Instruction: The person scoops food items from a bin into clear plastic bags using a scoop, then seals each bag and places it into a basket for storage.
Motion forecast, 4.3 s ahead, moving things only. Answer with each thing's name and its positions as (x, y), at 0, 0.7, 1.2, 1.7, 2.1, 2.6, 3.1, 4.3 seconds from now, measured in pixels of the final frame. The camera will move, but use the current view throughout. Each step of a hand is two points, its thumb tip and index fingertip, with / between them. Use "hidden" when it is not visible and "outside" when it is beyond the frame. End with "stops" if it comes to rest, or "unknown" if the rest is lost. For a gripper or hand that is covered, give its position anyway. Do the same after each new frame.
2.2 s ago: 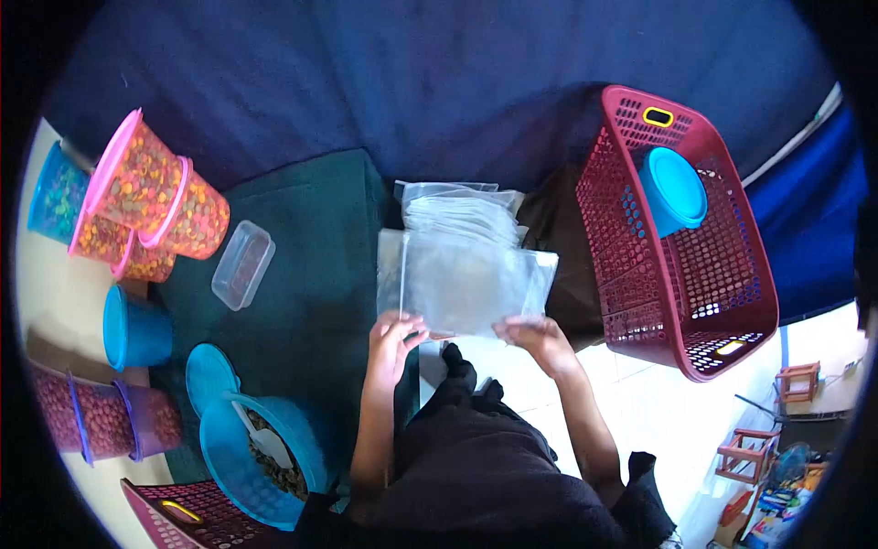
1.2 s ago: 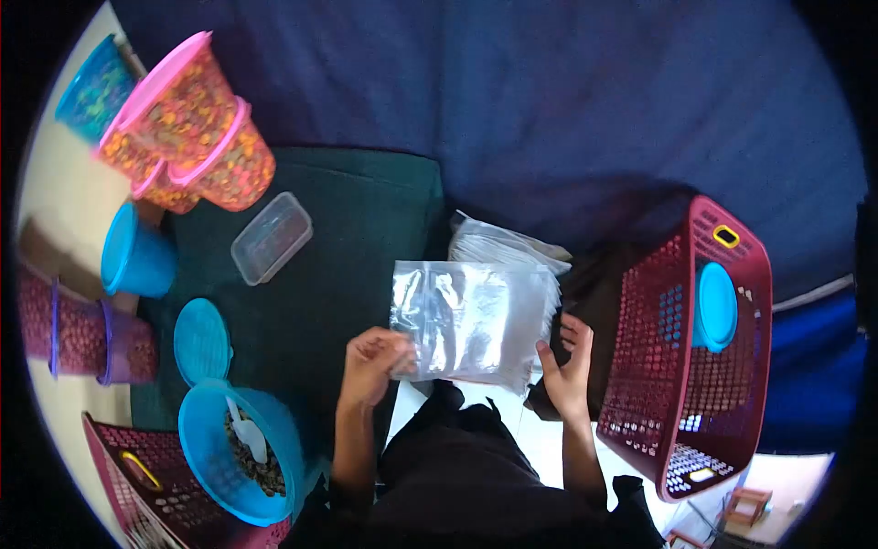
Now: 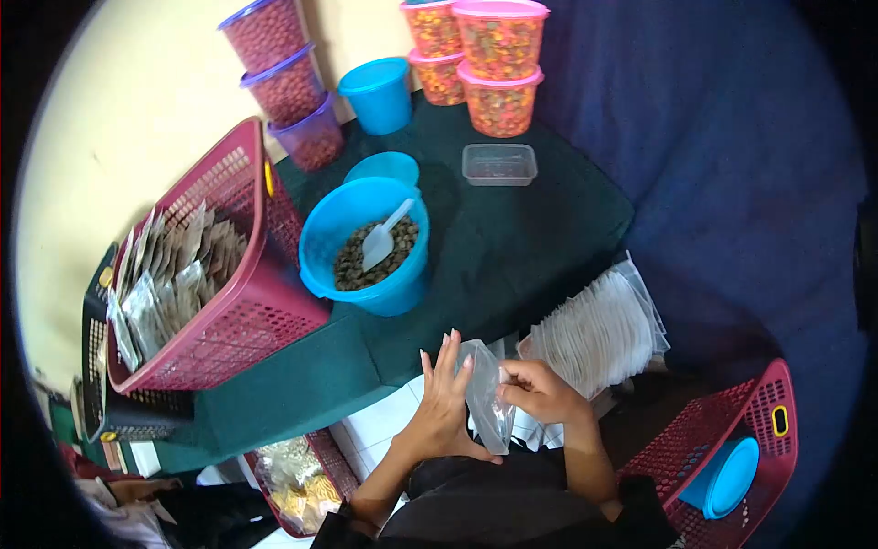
clear plastic zip bag: (486, 395) (333, 361) (319, 352) (338, 326) (351, 308) (349, 311) (338, 305) (321, 290)
translucent plastic scoop: (383, 240) (383, 240) (378, 242) (353, 243) (356, 240) (367, 255) (353, 289) hidden
right hand: (496, 393)/(505, 398) (358, 332)/(365, 334) (394, 233)/(385, 220) (376, 235)/(366, 224) (376, 235)/(369, 224) (383, 239)/(377, 230) (369, 260)/(354, 256) (368, 260)/(357, 238)

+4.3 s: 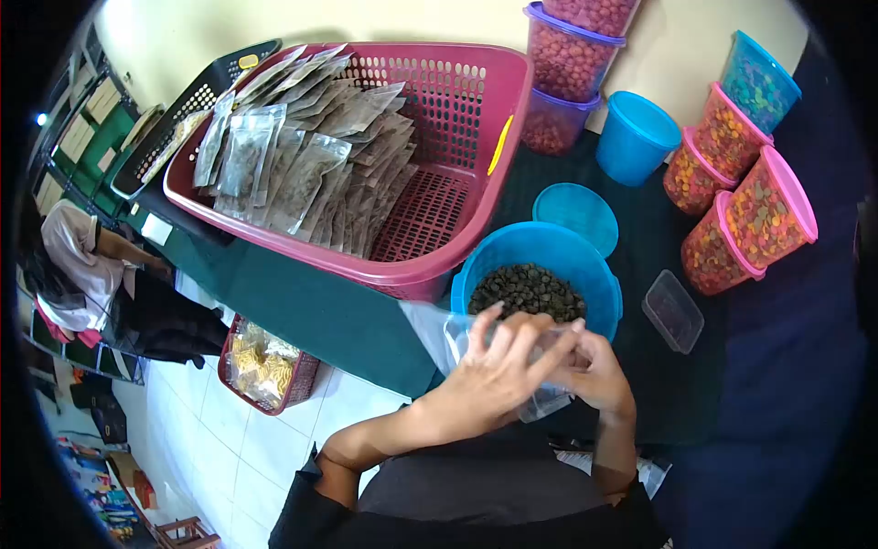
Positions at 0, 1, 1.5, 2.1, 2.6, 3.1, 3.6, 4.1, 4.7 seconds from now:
clear plastic zip bag: (473, 350) (559, 364) (553, 357) (547, 345) (541, 339) (486, 366) (469, 355) (478, 350) (398, 374)
translucent plastic scoop: hidden (604, 389) (595, 376) (558, 370) (558, 351) (515, 372) (505, 368) (517, 348) (431, 383)
left hand: (518, 404)/(567, 323) (489, 364)/(502, 343) (467, 318)/(519, 313) (392, 285)/(521, 318) (436, 361)/(514, 323) (424, 468)/(395, 369) (459, 490)/(499, 395) (448, 454)/(468, 413) (433, 466)/(406, 305)
right hand: (544, 369)/(550, 328) (627, 411)/(649, 391) (625, 397)/(646, 373) (631, 386)/(626, 371) (632, 367)/(620, 350) (597, 361)/(583, 351) (579, 356)/(567, 348) (600, 342)/(589, 334) (521, 368)/(504, 361)

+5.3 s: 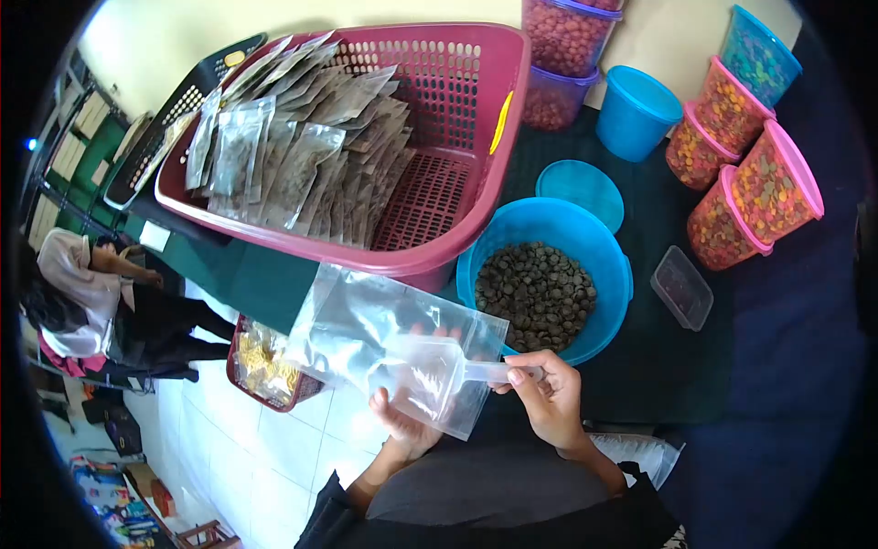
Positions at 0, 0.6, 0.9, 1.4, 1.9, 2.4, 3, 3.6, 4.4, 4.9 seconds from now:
clear plastic zip bag: (398, 349) (393, 375) (430, 366) (285, 410) (607, 255) (729, 306) (687, 316) (500, 343) (525, 317) (514, 321)
translucent plastic scoop: (436, 365) (603, 319) (588, 263) (622, 308) hidden hidden hidden (649, 298) (616, 288) (590, 302)
left hand: (375, 395)/(417, 326) (342, 394)/(407, 365) (373, 373)/(448, 356) (278, 439)/(314, 391) (562, 263)/(642, 284) (629, 340)/(674, 353) (638, 390)/(682, 200) (422, 305)/(464, 247) (516, 392)/(532, 258) (497, 376)/(514, 261)
right hand: (512, 374)/(506, 362) (660, 338)/(665, 334) (606, 275)/(615, 272) (636, 332)/(638, 323) (605, 381)/(688, 298) (696, 412)/(786, 331) (650, 388)/(734, 250) (622, 337)/(654, 323) (605, 313)/(623, 291) (580, 349)/(599, 314)

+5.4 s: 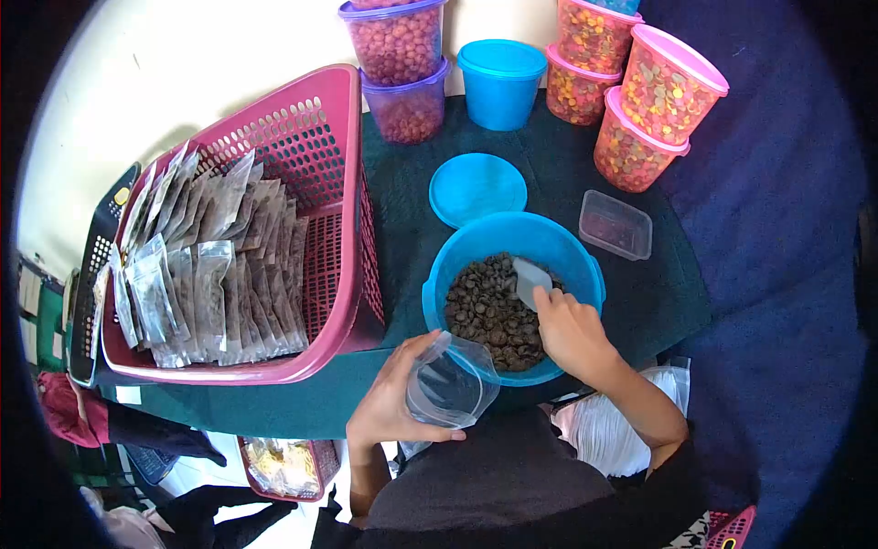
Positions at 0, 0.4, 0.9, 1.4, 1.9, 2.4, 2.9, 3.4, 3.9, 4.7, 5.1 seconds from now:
clear plastic zip bag: (450, 383) (454, 389) (462, 395) (473, 399) (472, 399) (474, 397) (458, 387) (443, 352) (454, 347) (455, 380) (466, 380)
translucent plastic scoop: (534, 284) (520, 276) (521, 280) (498, 250) (480, 276) (489, 310) (498, 301) (504, 264) (480, 311) (514, 251) (514, 239)
left hand: (459, 436)/(437, 335) (465, 440)/(444, 341) (473, 445)/(448, 343) (480, 445)/(460, 347) (481, 445)/(463, 350) (485, 445)/(464, 352) (473, 437)/(446, 335) (471, 393)/(418, 303) (488, 380)/(432, 286) (471, 424)/(438, 328) (476, 427)/(448, 330)
right hand: (548, 324)/(545, 300) (545, 299)/(541, 287) (542, 303)/(539, 287) (522, 248)/(517, 243) (502, 273)/(496, 264) (510, 315)/(516, 305) (520, 289)/(536, 298) (533, 246)/(550, 264) (497, 296)/(513, 286) (537, 249)/(540, 241) (529, 251)/(533, 250)

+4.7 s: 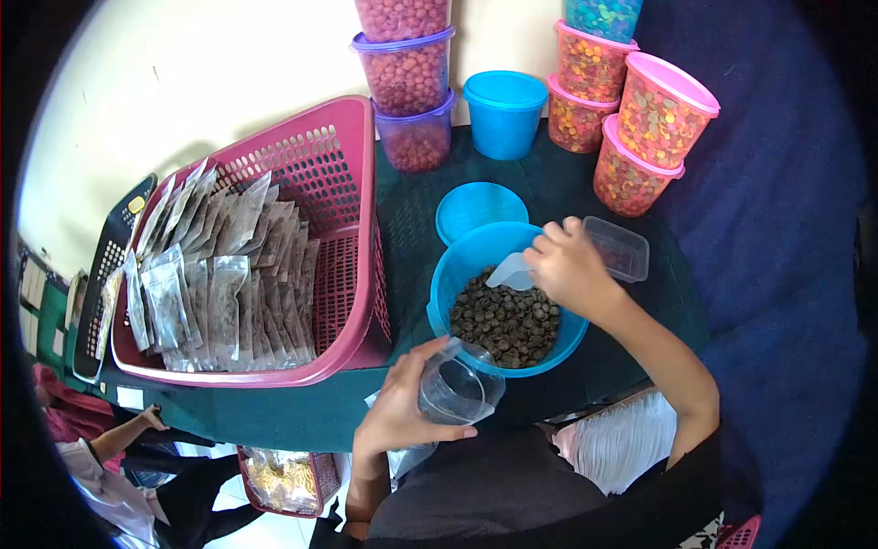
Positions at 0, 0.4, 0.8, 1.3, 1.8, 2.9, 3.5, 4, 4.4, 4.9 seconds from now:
translucent plastic scoop: (513, 272) (513, 262) (516, 283) (518, 310) (496, 328) (514, 334) (510, 325) (488, 341) (501, 282) (484, 308)
right hand: (534, 270)/(537, 263) (527, 273)/(532, 272) (545, 279)/(553, 281) (536, 306)/(545, 301) (512, 323)/(522, 322) (537, 312)/(543, 321) (532, 299)/(541, 308) (509, 329)/(518, 327) (521, 275)/(516, 262) (505, 306)/(491, 292)

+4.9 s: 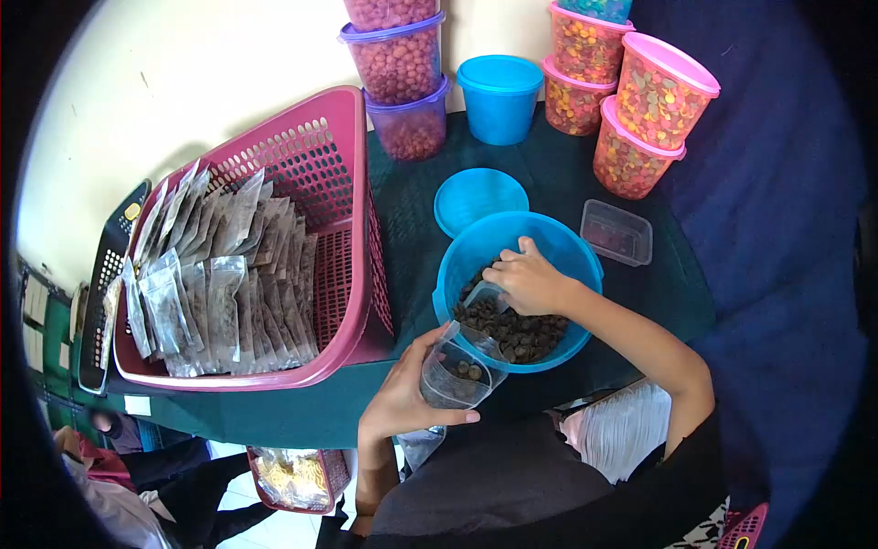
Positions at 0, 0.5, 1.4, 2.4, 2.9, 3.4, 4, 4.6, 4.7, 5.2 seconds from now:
clear plastic zip bag: (458, 375) (459, 373) (460, 362) (465, 366) (468, 368) (487, 370) (469, 377) (449, 390) (453, 390) (450, 383)
translucent plastic scoop: (486, 298) (521, 317) (501, 304) (503, 314) (537, 305) (528, 296) stops
left hand: (475, 420)/(446, 327) (474, 419)/(445, 327) (487, 396)/(435, 308) unknown
right hand: (507, 294)/(493, 280) (535, 316)/(528, 303) (530, 284)/(527, 267) (537, 295)/(536, 277) (551, 295)/(555, 277) (517, 377)/(505, 296) (520, 348)/(507, 323) (555, 346)/(519, 296) (559, 335)/(525, 289) (529, 405)/(491, 327)

